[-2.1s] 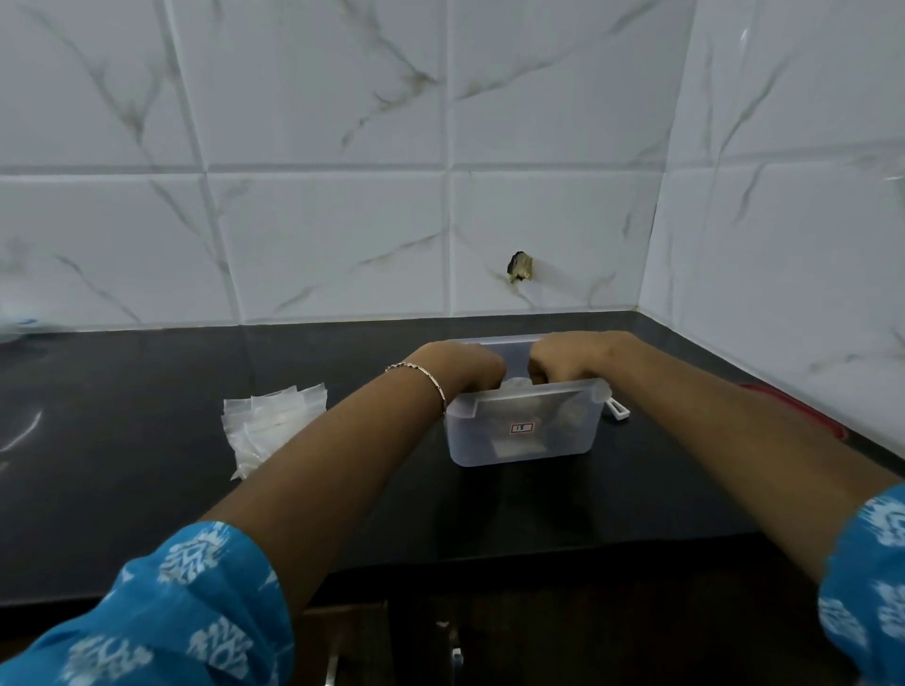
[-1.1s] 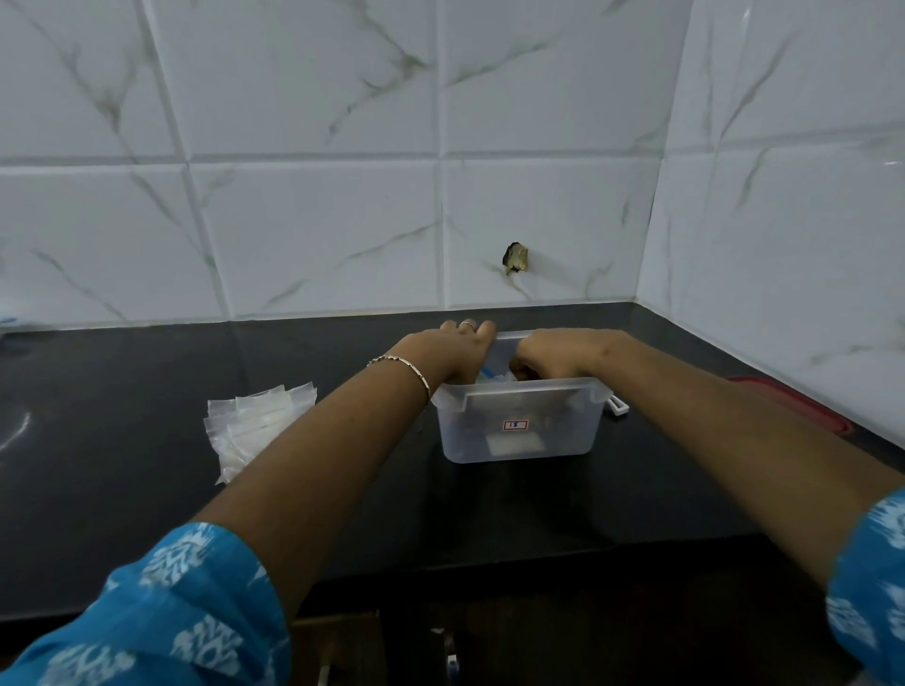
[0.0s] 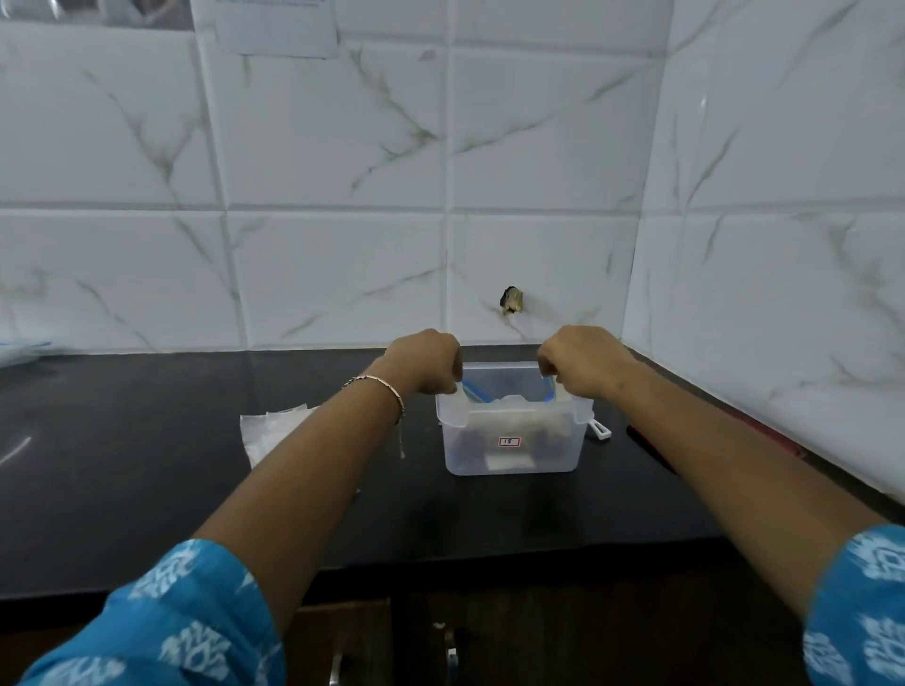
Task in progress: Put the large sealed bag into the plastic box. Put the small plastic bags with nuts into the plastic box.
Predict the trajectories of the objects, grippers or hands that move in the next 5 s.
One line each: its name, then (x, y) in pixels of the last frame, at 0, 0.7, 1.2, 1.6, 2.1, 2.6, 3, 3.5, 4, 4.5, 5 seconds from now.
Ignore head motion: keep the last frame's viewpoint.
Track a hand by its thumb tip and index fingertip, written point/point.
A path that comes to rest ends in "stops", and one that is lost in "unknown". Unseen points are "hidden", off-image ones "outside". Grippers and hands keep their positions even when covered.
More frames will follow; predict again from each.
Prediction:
small bag of dark nuts: hidden hidden hidden hidden hidden hidden hidden hidden (272, 461) (263, 463) (250, 453)
small bag of mixed nuts: (277, 440) (277, 440) (277, 440) (277, 440) (277, 440) (277, 440) (277, 440) (277, 440) (277, 440) (307, 467) (301, 450)
left hand: (452, 382)/(458, 375) (456, 395)/(458, 392) (454, 382)/(451, 362) (454, 374)/(458, 376) (457, 361)/(464, 370) (472, 370)/(473, 377) (469, 372)/(466, 380) (451, 358)/(445, 348) (285, 392)/(272, 392) (268, 450)/(251, 448) (233, 436)/(230, 429)
right hand: (571, 362)/(547, 366) (547, 397)/(532, 399) (562, 369)/(551, 362) (554, 389)/(548, 391) (541, 404)/(536, 400) (544, 414)/(540, 412) (543, 416)/(537, 411) (552, 368)/(546, 366) (331, 423)/(326, 395) (319, 443)/(336, 431) (340, 407)/(341, 405)

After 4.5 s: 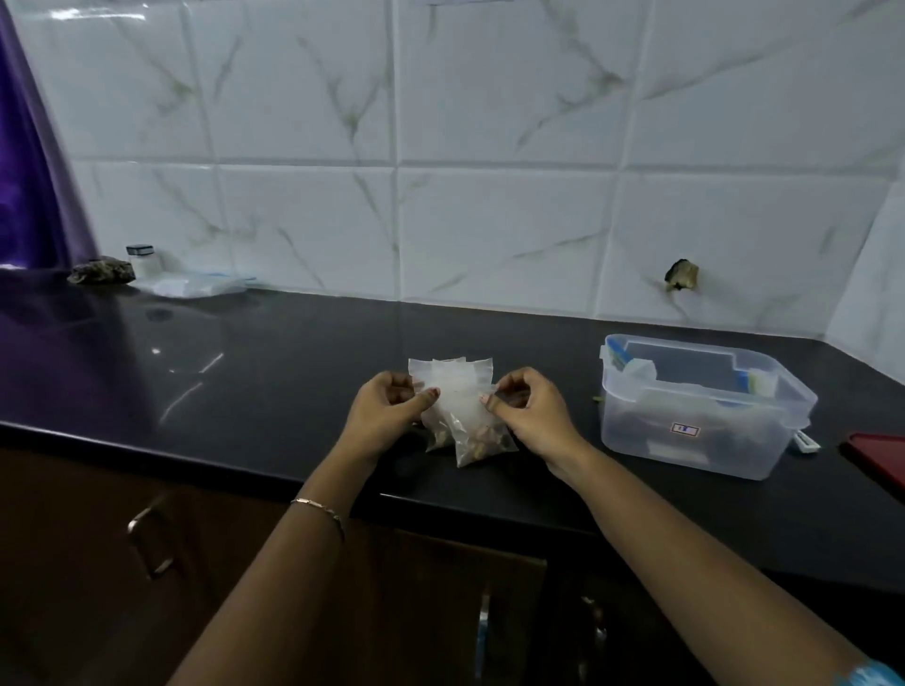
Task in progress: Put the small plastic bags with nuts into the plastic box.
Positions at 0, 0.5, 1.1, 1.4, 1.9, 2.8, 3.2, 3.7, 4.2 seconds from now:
small bag of dark nuts: (431, 405) (426, 394) (628, 322) (662, 340) (658, 402) hidden hidden hidden hidden
small bag of mixed nuts: (474, 416) (478, 399) (722, 299) (755, 348) (745, 419) hidden hidden hidden hidden
small bag of nuts: hidden hidden hidden hidden hidden (436, 391) (428, 389) (427, 368) (569, 312)
small bag of light brown nuts: hidden hidden hidden hidden hidden (466, 398) (465, 397) (469, 366) (665, 290)
left hand: (436, 394)/(418, 389) (411, 376)/(407, 369) (598, 291)/(594, 291) (645, 306)/(643, 305) (639, 372)/(658, 347) (465, 331)/(461, 329) (426, 384)/(414, 380) (416, 366)/(413, 368) (555, 294)/(544, 310)
right hand: (480, 396)/(495, 387) (506, 364)/(511, 363) (761, 257)/(749, 235) (782, 315)/(759, 303) (750, 386)/(743, 383) (552, 306)/(552, 274) (481, 380)/(487, 373) (498, 352)/(498, 346) (715, 269)/(710, 262)

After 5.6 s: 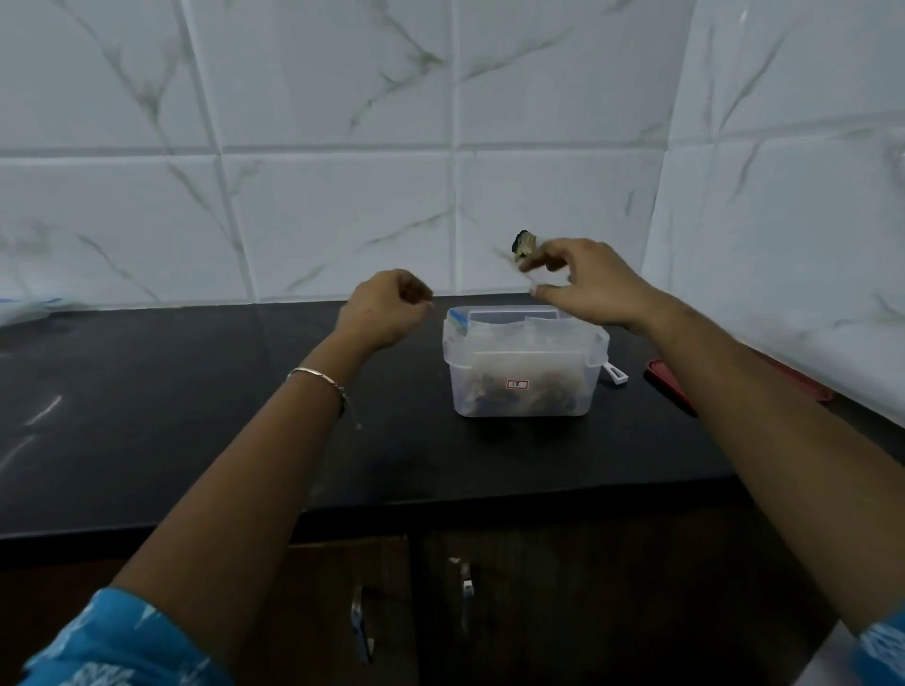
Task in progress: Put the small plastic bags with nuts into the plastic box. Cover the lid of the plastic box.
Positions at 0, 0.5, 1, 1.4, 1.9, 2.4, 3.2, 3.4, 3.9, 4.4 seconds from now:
small bag of nuts: hidden (308, 385) (307, 361) (381, 286) (516, 317) (513, 352) hidden hidden hidden hidden
red plastic lid: (735, 382) (735, 382) (735, 382) (735, 382) (735, 382) (735, 382) (735, 382) (807, 374) (819, 377) (783, 193)
left hand: (431, 303)/(431, 295) (297, 396)/(294, 378) (298, 379)/(292, 359) (378, 298)/(366, 285) (492, 326)/(496, 316) (493, 342)/(510, 335) (525, 306)/(518, 308) (517, 311)/(502, 315) (506, 298)/(501, 299) (450, 283)/(446, 282)
right hand: (529, 289)/(522, 268) (331, 388)/(338, 349) (330, 390)/(338, 356) (404, 281)/(427, 234) (540, 317)/(543, 303) (552, 342)/(522, 346) (657, 388)/(722, 371) (676, 388)/(722, 380) (697, 379)/(682, 351) (787, 190)/(811, 118)

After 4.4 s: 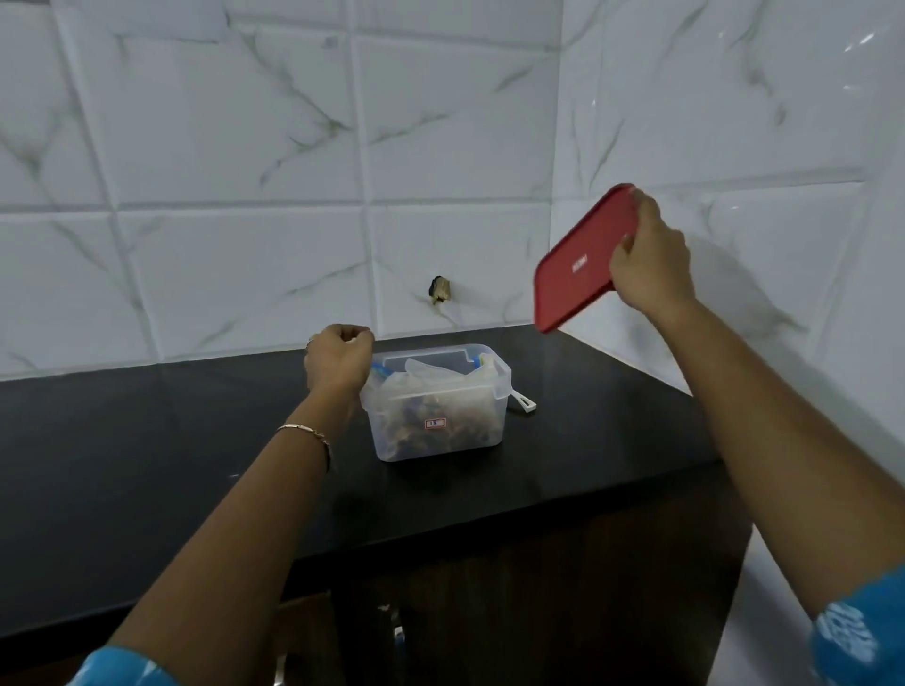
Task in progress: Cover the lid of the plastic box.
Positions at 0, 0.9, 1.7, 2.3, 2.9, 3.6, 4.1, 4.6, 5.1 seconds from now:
red plastic lid: (585, 259) (429, 345) (433, 359) (431, 365) (432, 366) (433, 366) (435, 384) stops
clear plastic box: (437, 405) (437, 405) (437, 405) (436, 409) (438, 410) (438, 412) (441, 432) stops
left hand: (365, 331)/(362, 330) (363, 355)/(371, 362) (374, 349)/(361, 335) (360, 379)/(365, 391) (364, 363)/(360, 375) (386, 347)/(383, 334) (396, 346)/(384, 373) (397, 351)/(387, 372) (421, 343)/(411, 369)
right hand: (628, 243)/(637, 189) (495, 334)/(481, 320) (504, 347)/(493, 350) (496, 358)/(479, 350) (498, 360)/(482, 356) (490, 339)/(483, 353) (446, 332)/(459, 368) (444, 337)/(462, 362) (425, 339)/(447, 362)

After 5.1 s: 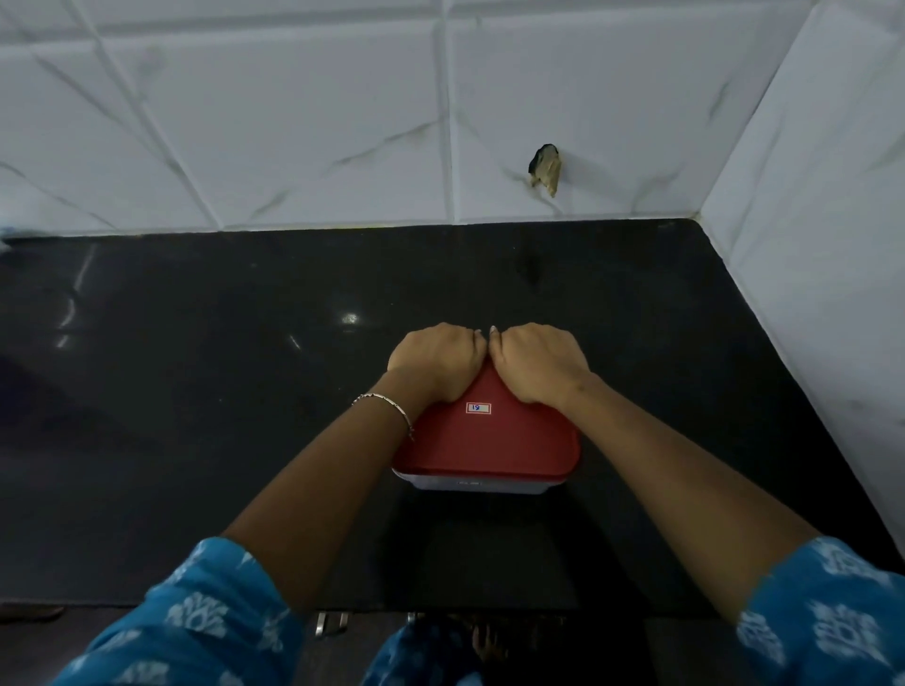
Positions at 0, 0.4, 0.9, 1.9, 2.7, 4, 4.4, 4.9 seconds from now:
red plastic lid: (484, 412) (483, 410) (476, 388) (464, 354) (467, 357) (437, 303) (436, 303) (428, 294)
clear plastic box: (481, 481) (482, 482) (473, 460) (456, 422) (468, 420) (438, 359) (436, 359) (435, 342)
left hand: (482, 331)/(466, 358) (474, 337)/(459, 336) (431, 454)/(427, 384) (428, 409)/(431, 386) (387, 316)/(379, 342) (391, 246)/(388, 269) (399, 241)/(386, 266) (455, 292)/(449, 281)
right hand: (489, 327)/(511, 364) (509, 331)/(517, 350) (496, 455)/(504, 375) (473, 405)/(460, 390) (515, 299)/(533, 320) (464, 232)/(473, 272) (471, 228)/(479, 267) (572, 324)/(580, 316)

